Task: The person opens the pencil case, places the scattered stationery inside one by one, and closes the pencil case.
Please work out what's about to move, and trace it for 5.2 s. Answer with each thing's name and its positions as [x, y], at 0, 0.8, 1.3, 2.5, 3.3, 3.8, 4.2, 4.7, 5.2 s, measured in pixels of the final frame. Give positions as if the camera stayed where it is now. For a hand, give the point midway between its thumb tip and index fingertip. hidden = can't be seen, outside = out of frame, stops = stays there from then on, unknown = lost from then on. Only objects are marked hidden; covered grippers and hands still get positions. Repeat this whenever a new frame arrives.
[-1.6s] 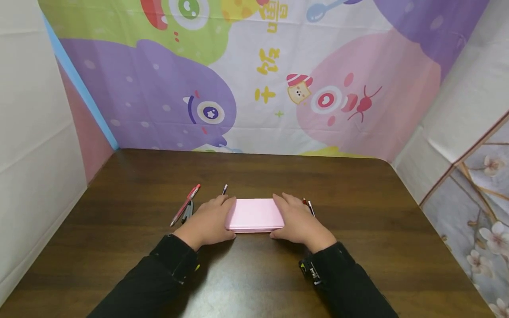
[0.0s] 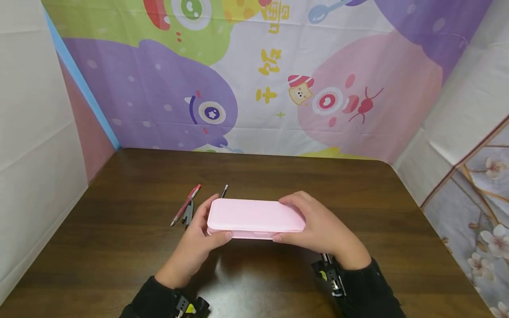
right hand: [273, 217] [271, 221] [256, 232] [249, 224] [251, 220] [258, 223] [254, 222] [268, 207] [270, 207]

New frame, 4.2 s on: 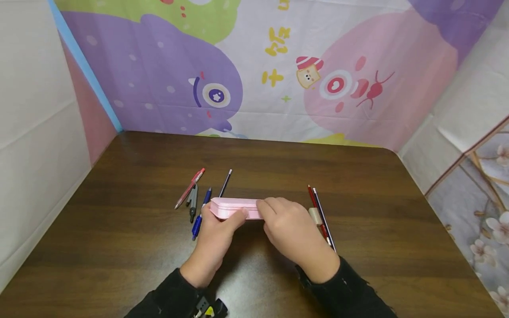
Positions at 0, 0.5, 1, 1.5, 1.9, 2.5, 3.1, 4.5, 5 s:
pink pencil case: [254, 209] [257, 201] [254, 201] [253, 199] [257, 200] [262, 206] [263, 215] [262, 218] [262, 219]
left hand: [232, 203] [226, 197] [227, 198] [225, 197] [227, 196] [233, 205] [236, 225] [235, 231] [235, 231]
right hand: [260, 208] [274, 193] [277, 193] [276, 191] [280, 188] [290, 179] [294, 179] [288, 191] [280, 205]

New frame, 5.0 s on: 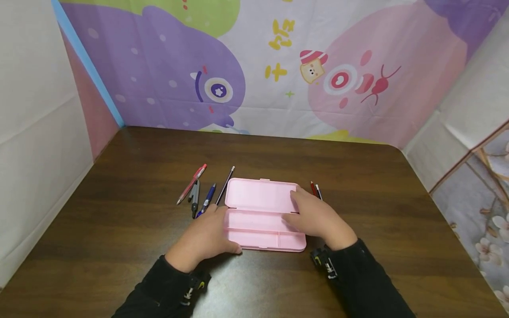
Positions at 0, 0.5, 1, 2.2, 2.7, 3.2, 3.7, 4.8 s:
beige eraser: hidden hidden [318, 217] [316, 212] [316, 211] [304, 215] [287, 224] hidden
right hand: [282, 202] [282, 205] [300, 192] [309, 209] [309, 209] [300, 211] [285, 219] [284, 237]

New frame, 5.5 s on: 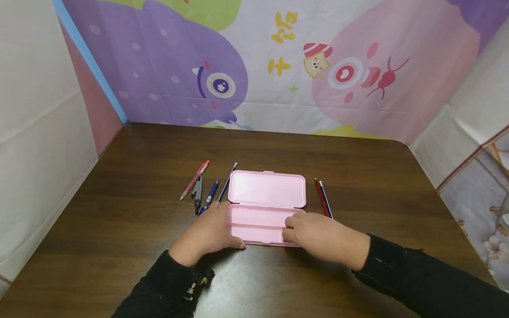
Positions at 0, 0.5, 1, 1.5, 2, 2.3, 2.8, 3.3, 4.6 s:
dark blue striped pencil: [330, 210] [330, 210] [330, 210] [330, 214] [333, 209] [338, 212] [331, 204] [314, 200] [266, 220]
right hand: [288, 237] [291, 220] [311, 192] [324, 197] [325, 203] [328, 203] [319, 196] [300, 194] [261, 217]

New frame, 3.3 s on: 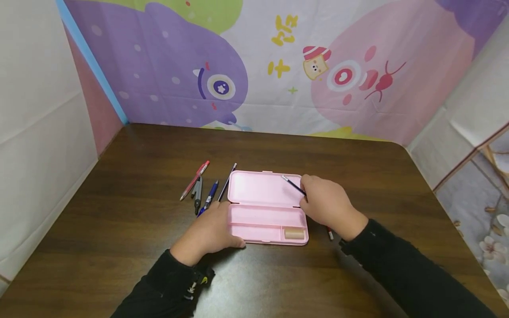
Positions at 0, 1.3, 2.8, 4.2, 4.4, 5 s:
dark blue striped pencil: [313, 200] [265, 220] [267, 225] stops
red pencil: [328, 231] [328, 231] [328, 231] [325, 210] stops
right hand: [299, 195] [261, 217] [275, 210] [319, 203] [318, 204] [320, 208]

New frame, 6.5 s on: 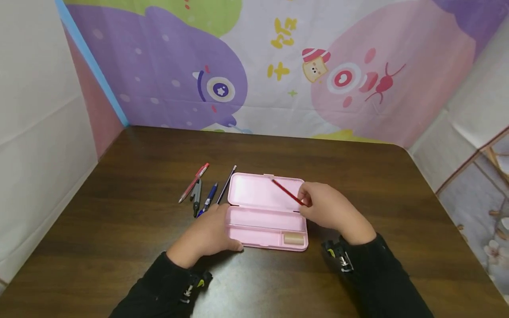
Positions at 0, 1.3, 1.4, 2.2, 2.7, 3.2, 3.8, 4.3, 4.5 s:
red pencil: [303, 204] [272, 215] [272, 215] [265, 221] [266, 223] stops
right hand: [298, 203] [274, 214] [272, 215] [267, 220] [269, 223] [270, 224] [291, 216] [292, 225] [290, 226]

